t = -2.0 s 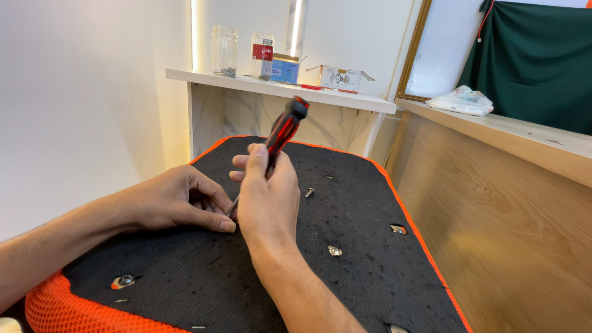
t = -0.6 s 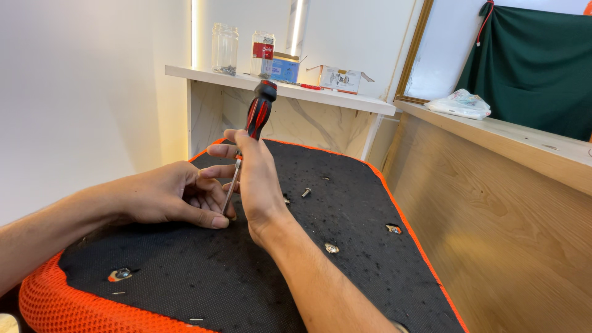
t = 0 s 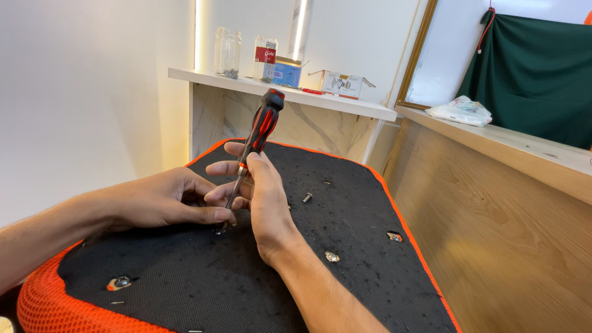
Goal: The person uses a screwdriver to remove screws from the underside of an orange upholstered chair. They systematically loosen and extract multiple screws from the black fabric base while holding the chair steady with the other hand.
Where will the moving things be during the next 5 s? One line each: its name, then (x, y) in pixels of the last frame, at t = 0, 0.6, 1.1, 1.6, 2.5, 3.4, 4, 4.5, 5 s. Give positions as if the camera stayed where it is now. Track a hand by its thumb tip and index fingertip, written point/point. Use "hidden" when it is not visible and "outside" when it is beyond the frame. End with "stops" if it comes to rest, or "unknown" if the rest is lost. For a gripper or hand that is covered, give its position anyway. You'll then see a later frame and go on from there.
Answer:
left hand: (224, 217)/(230, 222) (215, 231)/(228, 221) (210, 228)/(226, 219) (225, 204)/(233, 186) stops
right hand: (257, 152)/(228, 150) (247, 152)/(238, 155) (249, 149)/(238, 152) (257, 144)/(242, 152) (267, 146)/(246, 147) (263, 143)/(237, 144) (241, 142)/(230, 154) (245, 144)/(231, 153) (242, 145)/(238, 151)

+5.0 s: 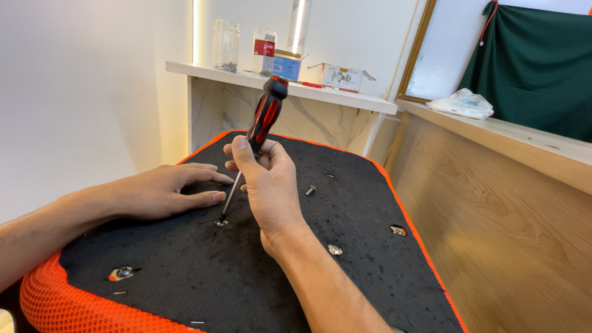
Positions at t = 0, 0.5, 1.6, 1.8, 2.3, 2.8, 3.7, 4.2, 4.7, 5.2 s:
red and black screwdriver: (254, 143) (256, 142) (314, 158) (338, 158) (334, 181) (336, 191) (335, 197) stops
dark metal screw: hidden hidden (276, 204) (276, 204) (289, 199) (273, 203) (275, 200) (277, 199) (273, 199) (271, 204)
left hand: (225, 198)/(234, 183) (225, 199)/(235, 183) (232, 201)/(243, 184) (250, 217)/(263, 196) (286, 205)/(283, 199) (268, 206)/(270, 196) (271, 204)/(267, 198) (272, 206)/(274, 197) (268, 208)/(271, 200) (264, 213)/(263, 206)
right hand: (240, 138)/(236, 144) (241, 136)/(243, 144) (320, 135)/(313, 140) (343, 134)/(345, 144) (317, 166)/(328, 183) (322, 181)/(327, 190) (328, 187)/(329, 197) (329, 185)/(328, 199) (336, 184)/(332, 198) (334, 186)/(329, 202)

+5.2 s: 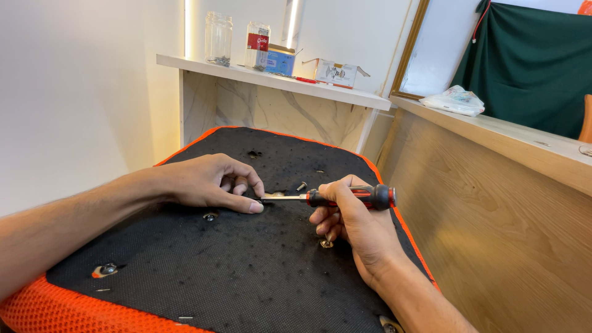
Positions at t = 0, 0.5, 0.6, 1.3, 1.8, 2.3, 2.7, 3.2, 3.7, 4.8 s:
red and black screwdriver: (327, 197) (327, 196) (327, 196) (324, 184) (300, 179) (334, 182) (332, 191) (328, 188) (333, 188) (334, 186)
left hand: (256, 211)/(256, 204) (257, 211)/(259, 204) (256, 211)/(259, 204) (255, 210)/(256, 208) (255, 209)/(241, 210) (256, 211)/(261, 205) (256, 211)/(258, 206) (256, 212)/(260, 204) (258, 213)/(258, 206) (259, 216)/(257, 209)
right hand: (327, 183)/(322, 200) (327, 185)/(322, 198) (326, 185)/(321, 198) (312, 188)/(316, 185) (260, 175)/(263, 185) (296, 183)/(289, 193) (292, 190)/(291, 196) (286, 197)/(272, 195) (292, 189)/(280, 196) (293, 189)/(281, 196)

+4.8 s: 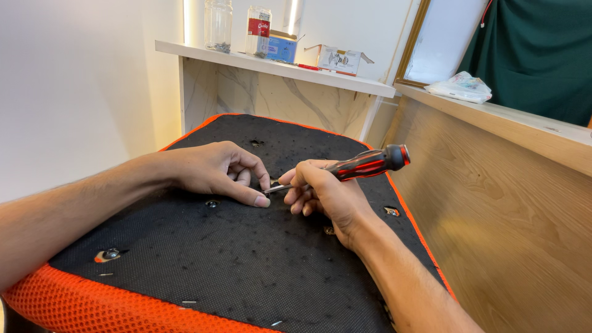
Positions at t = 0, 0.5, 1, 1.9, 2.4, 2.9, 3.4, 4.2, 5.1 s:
red and black screwdriver: (337, 172) (326, 168) (325, 149) (327, 148) (324, 149) (324, 146) (324, 155) (333, 159) (334, 160)
right hand: (296, 175)/(283, 182) (289, 169)/(281, 167) (303, 151)/(293, 167) (303, 154)/(295, 165) (296, 155)/(290, 169) (296, 159)/(292, 165) (287, 173)/(289, 173) (296, 168)/(298, 170) (299, 168)/(301, 170)

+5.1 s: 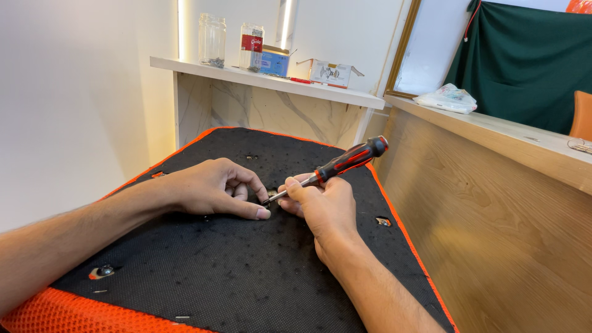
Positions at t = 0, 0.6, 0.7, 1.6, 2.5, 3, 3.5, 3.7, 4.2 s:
dark metal screw: (265, 204) (266, 204) (266, 205) (269, 205) (269, 204) (269, 204) (271, 207) (273, 193) (269, 204)
right hand: (292, 179)/(294, 181) (292, 179)/(292, 180) (292, 180)/(289, 182) (294, 177)/(294, 181) (295, 173)/(296, 181) (293, 174)/(295, 182) (295, 177)/(295, 187) (301, 171)/(299, 179) (294, 174)/(296, 183)

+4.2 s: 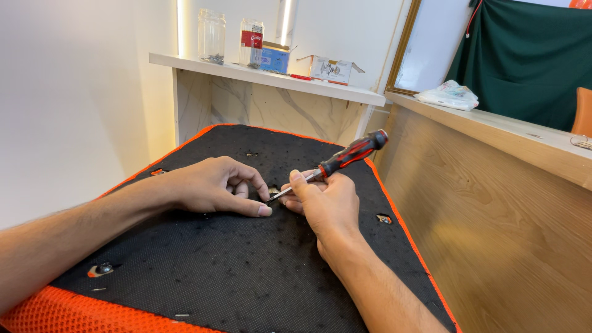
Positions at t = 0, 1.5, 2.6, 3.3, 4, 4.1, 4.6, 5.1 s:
red and black screwdriver: (329, 166) (322, 167) (324, 167) (323, 167) (328, 167) (324, 168) (327, 167) (352, 175)
dark metal screw: (269, 202) (267, 201) (267, 201) (267, 201) (267, 201) (267, 201) (267, 201) (300, 182)
right hand: (295, 172)/(297, 181) (287, 175)/(292, 183) (291, 171)/(295, 180) (293, 172)/(297, 184) (295, 169)/(295, 179) (292, 172)/(295, 182) (293, 168)/(295, 181) (339, 162)/(311, 177)

